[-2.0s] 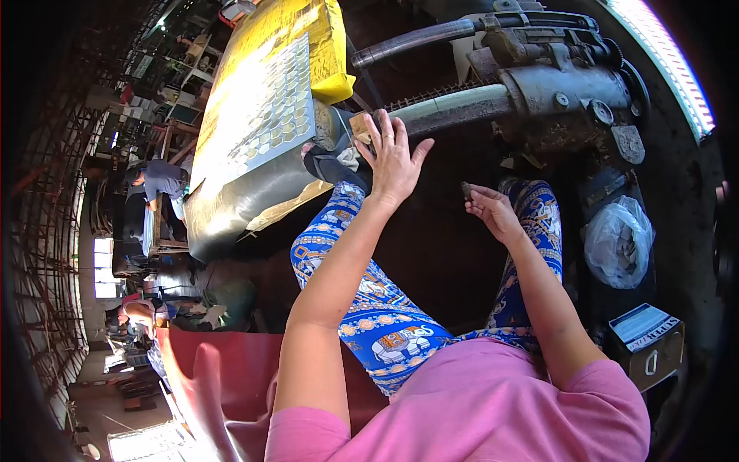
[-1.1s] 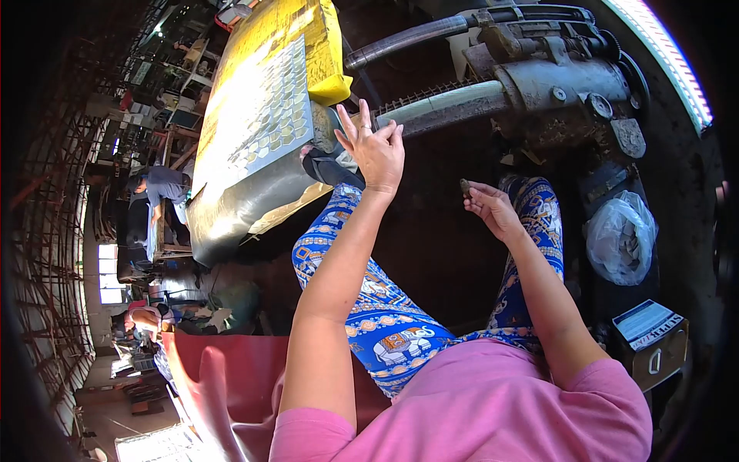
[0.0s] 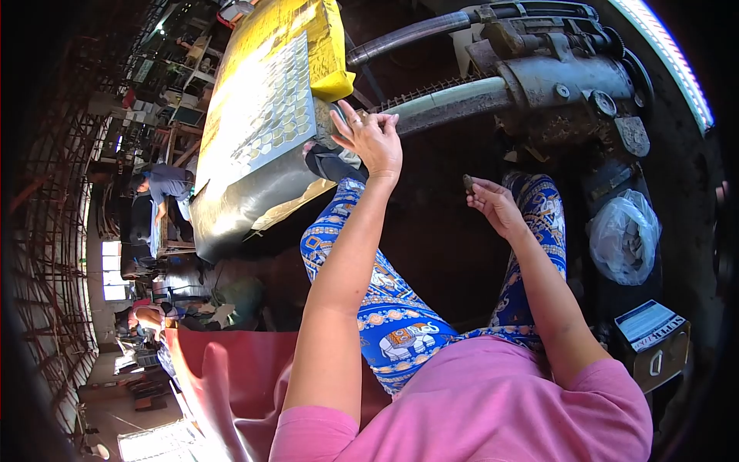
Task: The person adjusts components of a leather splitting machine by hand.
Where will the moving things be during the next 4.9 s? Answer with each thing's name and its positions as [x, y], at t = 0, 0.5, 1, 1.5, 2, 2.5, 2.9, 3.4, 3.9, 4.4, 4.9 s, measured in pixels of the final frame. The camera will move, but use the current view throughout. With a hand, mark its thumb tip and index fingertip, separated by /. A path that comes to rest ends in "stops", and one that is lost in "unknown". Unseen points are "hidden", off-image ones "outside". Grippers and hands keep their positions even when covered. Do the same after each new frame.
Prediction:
small dark metal machine part: [468, 182] [469, 182] [469, 178] [385, 119] [388, 120] [378, 126] [389, 117] [391, 117] [395, 113] [398, 117] [407, 126]
left hand: [395, 117]/[387, 121] [397, 116]/[392, 121] [366, 98]/[361, 96] [344, 105]/[342, 102] [363, 102]/[360, 99] [347, 104]/[346, 104] [345, 106]/[343, 104] [354, 103]/[350, 102] [353, 106]/[349, 106] [355, 106]/[352, 106] [357, 112]/[355, 112]
right hand: [476, 185]/[469, 181] [477, 184]/[470, 180] [475, 181]/[470, 172] [398, 116]/[388, 110] [396, 125]/[392, 116] [380, 130]/[382, 123] [396, 117]/[391, 112] [388, 115]/[393, 111] [394, 117]/[398, 109] [394, 121]/[400, 115] [404, 132]/[404, 123]

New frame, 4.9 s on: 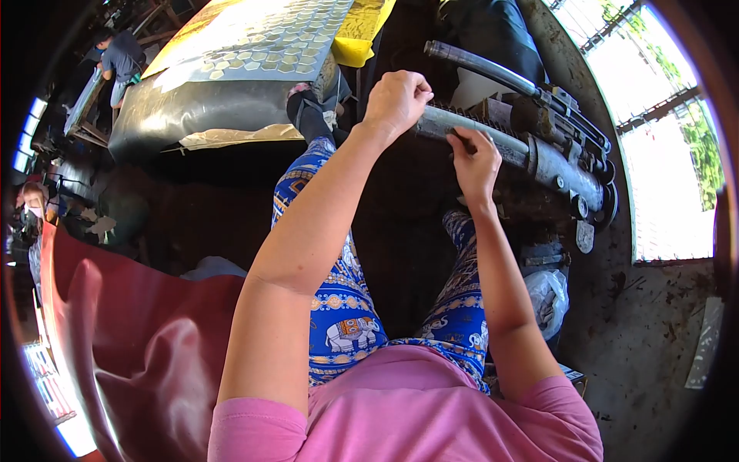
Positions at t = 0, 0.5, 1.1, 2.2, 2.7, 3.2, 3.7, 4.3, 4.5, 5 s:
small dark metal machine part: [456, 134] [439, 118] [450, 121] [446, 118] [444, 119] [445, 114] [447, 113] [439, 108] stops
left hand: [429, 93]/[424, 91] [436, 90]/[430, 87] [411, 78]/[406, 77] [423, 87]/[417, 84] [422, 91]/[417, 89] [431, 114]/[436, 103] [436, 116]/[435, 105] [431, 114]/[439, 87] [434, 119]/[447, 89] [432, 122]/[444, 102]
right hand: [450, 137]/[456, 130] [438, 121]/[442, 119] [441, 118]/[446, 123] [440, 115]/[444, 116] [448, 113]/[449, 115] [451, 106]/[448, 111] [453, 104]/[448, 108] [449, 109]/[447, 110] [448, 107]/[445, 114] [449, 102]/[447, 121]

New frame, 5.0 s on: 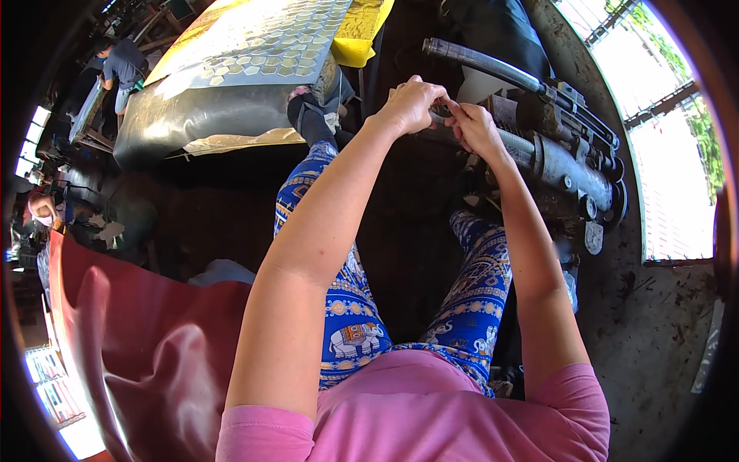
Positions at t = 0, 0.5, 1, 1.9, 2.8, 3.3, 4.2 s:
left hand: [433, 123]/[444, 102] [440, 116]/[442, 104] [438, 118]/[440, 101] [435, 105]/[435, 101] [431, 105]/[438, 89] [434, 112]/[437, 102] [436, 101]/[439, 96]
right hand: [450, 103]/[448, 122] [452, 105]/[451, 122] [454, 114]/[455, 107] [453, 106]/[458, 109] [447, 105]/[450, 104] [445, 96]/[446, 105] [450, 105]/[449, 99]

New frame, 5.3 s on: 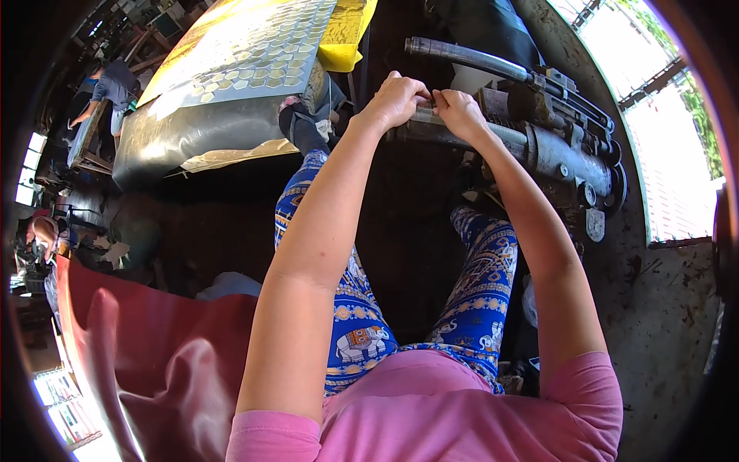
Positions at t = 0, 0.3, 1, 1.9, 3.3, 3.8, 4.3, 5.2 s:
left hand: [420, 101]/[424, 94] [423, 110]/[427, 99] [421, 101]/[423, 98] [421, 96]/[423, 91] [422, 101]/[423, 98] [420, 103]/[422, 95] [423, 101]/[424, 96] [432, 112]/[431, 104]
right hand: [433, 91]/[439, 105] [430, 88]/[438, 114] [435, 105]/[433, 96] [434, 91]/[439, 95] [430, 92]/[439, 102] [429, 92]/[439, 105] [439, 106]/[437, 99] [449, 112]/[446, 106]

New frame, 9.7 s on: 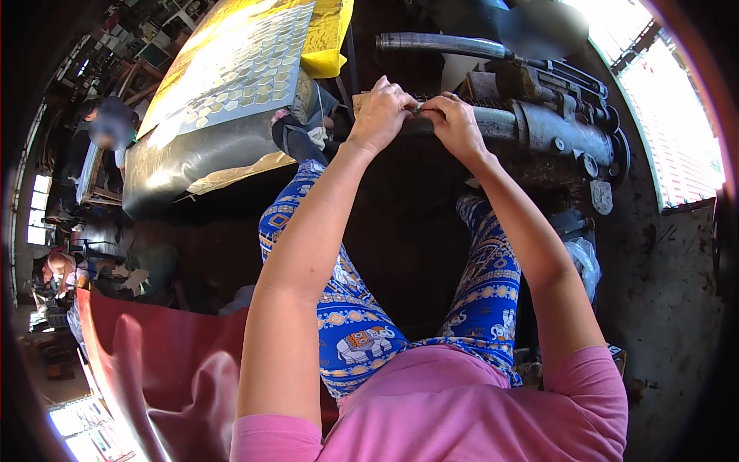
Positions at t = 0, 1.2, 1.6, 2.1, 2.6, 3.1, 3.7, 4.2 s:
left hand: [408, 114]/[414, 105] [415, 111]/[418, 101] [413, 115]/[415, 105] [414, 118]/[424, 88] [414, 111]/[417, 102] stops

